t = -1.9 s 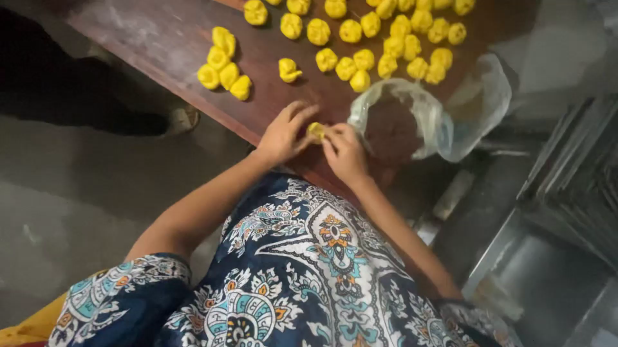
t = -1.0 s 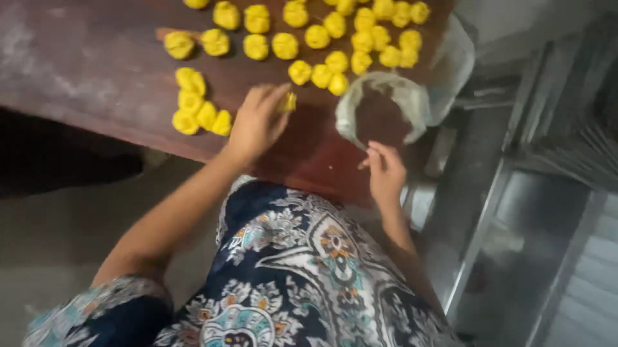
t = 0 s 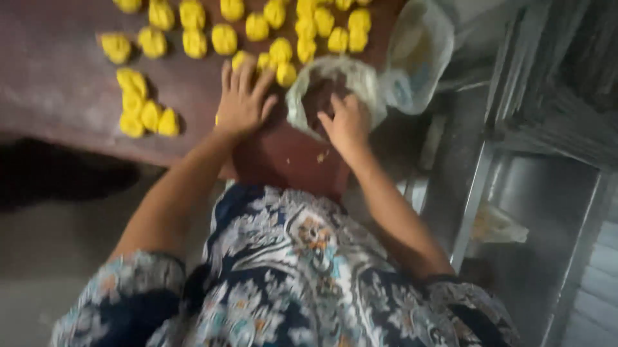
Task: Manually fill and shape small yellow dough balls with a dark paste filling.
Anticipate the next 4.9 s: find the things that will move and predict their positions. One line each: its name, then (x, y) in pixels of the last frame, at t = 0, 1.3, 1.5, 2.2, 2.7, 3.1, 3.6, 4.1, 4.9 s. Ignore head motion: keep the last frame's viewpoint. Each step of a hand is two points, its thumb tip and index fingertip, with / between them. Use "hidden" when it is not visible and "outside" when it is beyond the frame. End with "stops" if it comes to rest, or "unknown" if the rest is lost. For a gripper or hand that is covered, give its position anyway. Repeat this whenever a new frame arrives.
yellow dough ball: (220, 120) (295, 115) (292, 121) (279, 128) (272, 135) (264, 137) (187, 46) stops
yellow dough ball: (132, 82) (132, 82) (132, 82) (132, 82) (132, 82) (132, 82) (146, 66) (193, 79) (263, 93)
left hand: (274, 100)/(271, 68) (290, 115)/(295, 100) (291, 117)/(294, 104) (288, 142)/(284, 118) (277, 143)/(276, 113) (250, 144)/(243, 125) (162, 67)/(142, 71) (197, 92)/(189, 56) (202, 100)/(196, 71)
right hand: (321, 115)/(333, 96) (303, 118)/(311, 94) (302, 119)/(304, 110) (297, 133)/(296, 124) (285, 138)/(284, 131) (271, 149)/(268, 126) (212, 71)/(211, 23) (225, 84)/(221, 67) (276, 109)/(273, 84)

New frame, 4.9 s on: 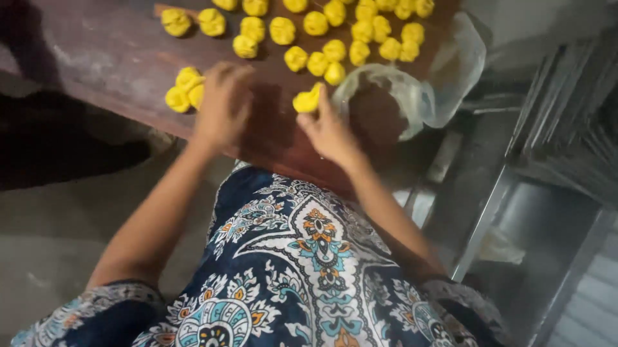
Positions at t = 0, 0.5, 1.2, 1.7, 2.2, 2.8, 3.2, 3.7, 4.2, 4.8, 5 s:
yellow dough ball: (308, 99) (277, 108) (271, 120) (268, 127) (297, 139) (322, 118) (342, 118) (333, 126) (314, 137) (299, 133) (301, 135)
left hand: (246, 97)/(246, 69) (281, 121)/(288, 99) (285, 98)/(273, 60) (259, 73)/(257, 54) (294, 133)/(296, 121) (316, 113)/(320, 105) (334, 119)/(341, 104) (323, 141)/(327, 102) (302, 141)/(321, 119) (297, 142)/(298, 130) (273, 125)/(271, 106)
right hand: (314, 115)/(315, 90) (339, 156)/(338, 141) (366, 147)/(364, 137) (362, 121)/(377, 104) (373, 122)/(380, 110) (396, 106)/(392, 100) (352, 119)/(358, 99) (333, 135)/(339, 114) (316, 145)/(317, 128) (306, 142)/(318, 115) (303, 139)/(302, 126)

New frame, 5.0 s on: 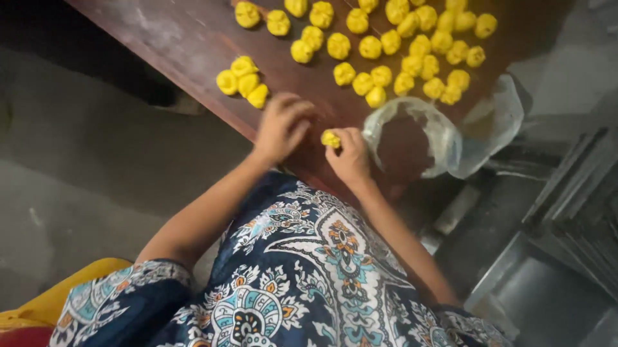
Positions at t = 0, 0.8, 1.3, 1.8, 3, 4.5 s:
yellow dough ball: (331, 140) (338, 77) stops
yellow dough ball: (243, 67) (259, 42) (322, 126) hidden (366, 134) (340, 140)
yellow dough ball: (228, 82) (263, 71) (263, 90) stops
yellow dough ball: (248, 85) (277, 94) stops
yellow dough ball: (258, 95) (290, 102) (296, 106) stops
left hand: (306, 124)/(309, 106) (264, 50)/(266, 32) (323, 117)/(321, 108) (359, 134)/(374, 110) (358, 128)/(362, 111) (333, 152)/(351, 121)
right hand: (330, 144)/(332, 131) (283, 107)/(285, 85) (345, 138)/(344, 121) (423, 173)/(426, 163) (427, 160)/(428, 153) (340, 146)/(346, 132)

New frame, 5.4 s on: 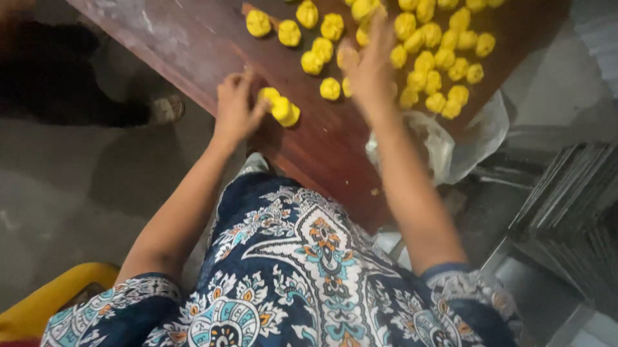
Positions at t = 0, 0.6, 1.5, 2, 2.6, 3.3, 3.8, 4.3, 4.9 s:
yellow dough ball: (268, 97) (242, 84) (213, 69) stops
yellow dough ball: (281, 108) (355, 109) (347, 154) (344, 147) (408, 158) (390, 154) (399, 154) (420, 162) (389, 165)
left hand: (259, 95)/(247, 65) (246, 89)/(242, 63) (378, 133)/(387, 117) (340, 145)/(341, 134) (401, 150)/(403, 140) (389, 154)/(389, 135) (391, 154)/(389, 134) (413, 167)/(420, 142) (374, 176)/(386, 144)
right hand: (346, 47)/(377, 16) (363, 110)/(355, 100) (443, 180)/(451, 170) (418, 160)/(433, 147) (453, 168)/(452, 158) (402, 160)/(415, 142) (404, 168)/(412, 161) (453, 169)/(476, 156) (386, 174)/(394, 155)

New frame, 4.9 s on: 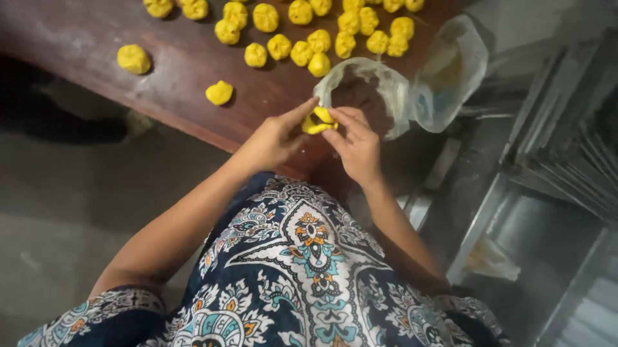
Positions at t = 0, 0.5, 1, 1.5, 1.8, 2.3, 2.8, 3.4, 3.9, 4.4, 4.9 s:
yellow dough ball: (320, 120) (273, 124) (275, 117) (275, 73) hidden hidden hidden hidden hidden hidden hidden
yellow dough ball: (219, 93) (219, 93) (219, 93) (219, 93) (230, 90) (226, 89) (222, 87) (279, 89) (326, 103) (283, 100) (283, 99)
left hand: (313, 137)/(317, 100) (262, 128)/(271, 108) (270, 126)/(270, 119) (203, 120)/(198, 98) (216, 112)/(207, 88) (281, 78)/(284, 43) (228, 84)/(218, 77) (267, 79)/(271, 70) (322, 106)/(330, 89) (279, 95)/(281, 81) (270, 95)/(274, 80)
right hand: (326, 133)/(329, 111) (277, 133)/(282, 108) (280, 125)/(280, 119) (280, 78)/(283, 63) (301, 5)/outside (387, 116)/(400, 101) (356, 90)/(369, 67) (356, 85)/(365, 75) (330, 107)/(334, 90) (385, 70)/(387, 63) (336, 89)/(336, 80)

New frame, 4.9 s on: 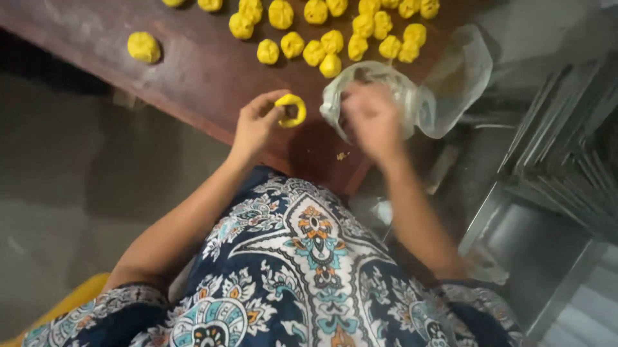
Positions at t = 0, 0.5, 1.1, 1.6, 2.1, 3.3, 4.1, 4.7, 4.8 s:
yellow dough ball: (144, 47) (144, 47) (144, 47) (144, 47) (144, 47) (144, 47) (144, 47) (219, 95) (226, 107)
yellow dough ball: (291, 110) (319, 127) (324, 135) (300, 129) (292, 134) (281, 127) (264, 116) hidden hidden
left hand: (283, 108)/(287, 94) (320, 132)/(323, 114) (323, 136)/(324, 121) (299, 132)/(299, 113) (290, 150)/(293, 112) (275, 131)/(277, 122) (169, 96)/(156, 78) (230, 109)/(229, 80) (229, 119)/(234, 94)
right hand: (349, 106)/(349, 97) (327, 131)/(327, 117) (333, 142)/(338, 138) (344, 128)/(357, 99) (297, 146)/(301, 124) (283, 133)/(286, 123) (274, 121)/(272, 105) (290, 85)/(292, 64) (323, 107)/(325, 90)

